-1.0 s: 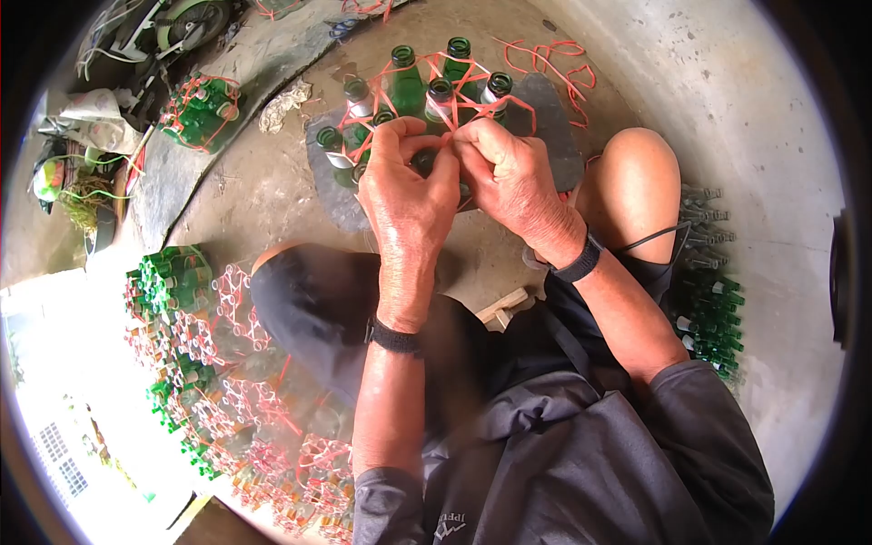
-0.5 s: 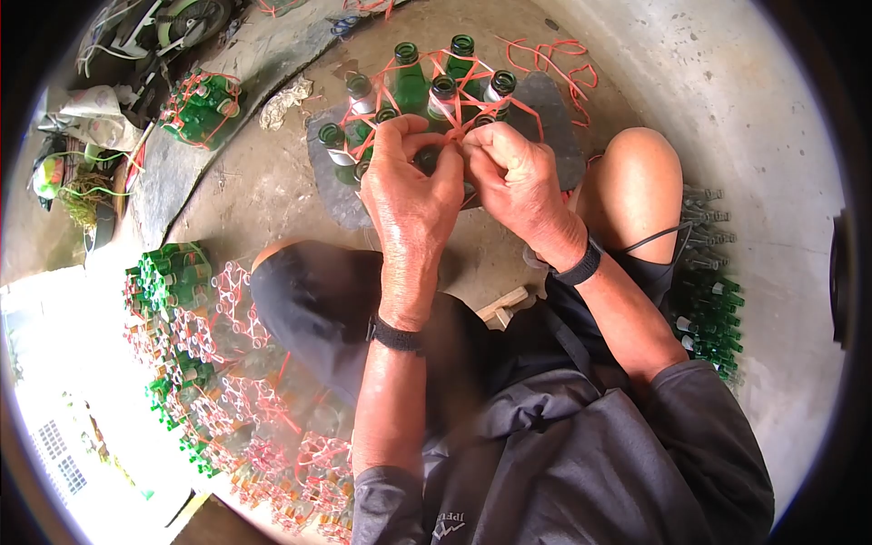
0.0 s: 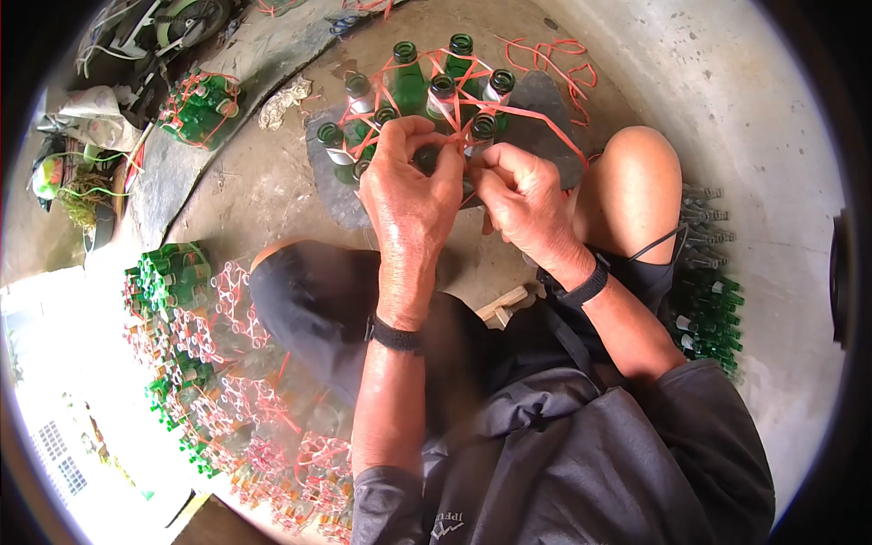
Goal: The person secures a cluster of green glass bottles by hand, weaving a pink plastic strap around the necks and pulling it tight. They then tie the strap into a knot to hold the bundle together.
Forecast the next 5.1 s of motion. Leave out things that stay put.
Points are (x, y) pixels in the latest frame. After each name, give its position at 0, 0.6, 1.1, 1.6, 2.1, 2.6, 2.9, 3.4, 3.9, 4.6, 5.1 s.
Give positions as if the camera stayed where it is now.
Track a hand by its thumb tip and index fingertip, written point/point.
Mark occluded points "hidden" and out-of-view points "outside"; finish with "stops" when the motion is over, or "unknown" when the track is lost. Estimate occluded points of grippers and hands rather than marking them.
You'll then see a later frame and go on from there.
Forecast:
left hand: (446, 144)/(427, 128) (446, 149)/(437, 134) (445, 149)/(436, 134) (445, 153)/(441, 140) (446, 149)/(440, 137) (446, 148)/(439, 138) (446, 148)/(440, 137) (447, 148)/(441, 137) (446, 149)/(440, 138) (454, 171)/(432, 147) (431, 126)/(425, 81)
right hand: (480, 170)/(468, 173) (482, 203)/(479, 214) (484, 179)/(481, 211) (474, 188)/(474, 212) (479, 204)/(477, 220) (470, 205)/(472, 219) (487, 198)/(480, 204) (471, 206)/(464, 215) (476, 201)/(464, 203) (618, 165)/(614, 160) (632, 165)/(626, 157)

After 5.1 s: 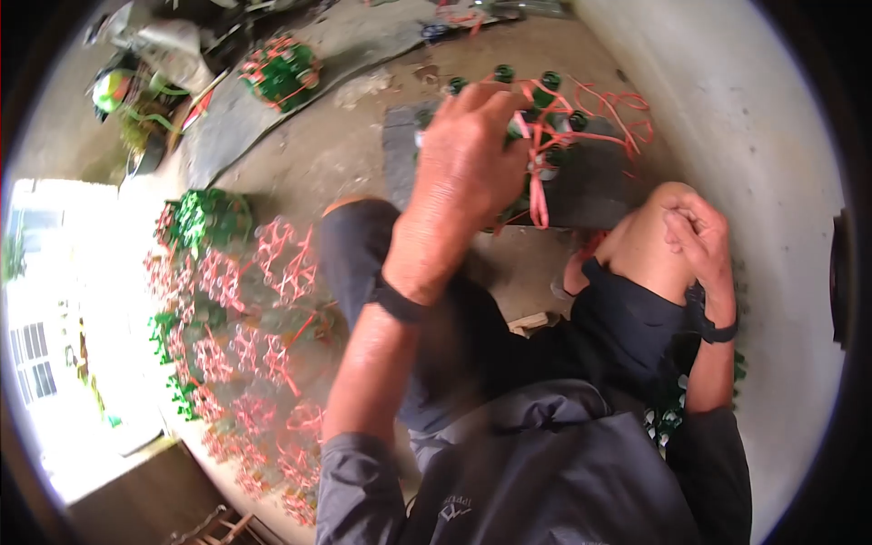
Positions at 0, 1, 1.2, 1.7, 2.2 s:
left hand: (518, 138)/(522, 101) (521, 149)/(548, 106) (516, 146)/(546, 112) (516, 147)/(541, 121) (505, 131)/(537, 107)
right hand: (668, 213)/(664, 206) (670, 230)/(667, 225) stops

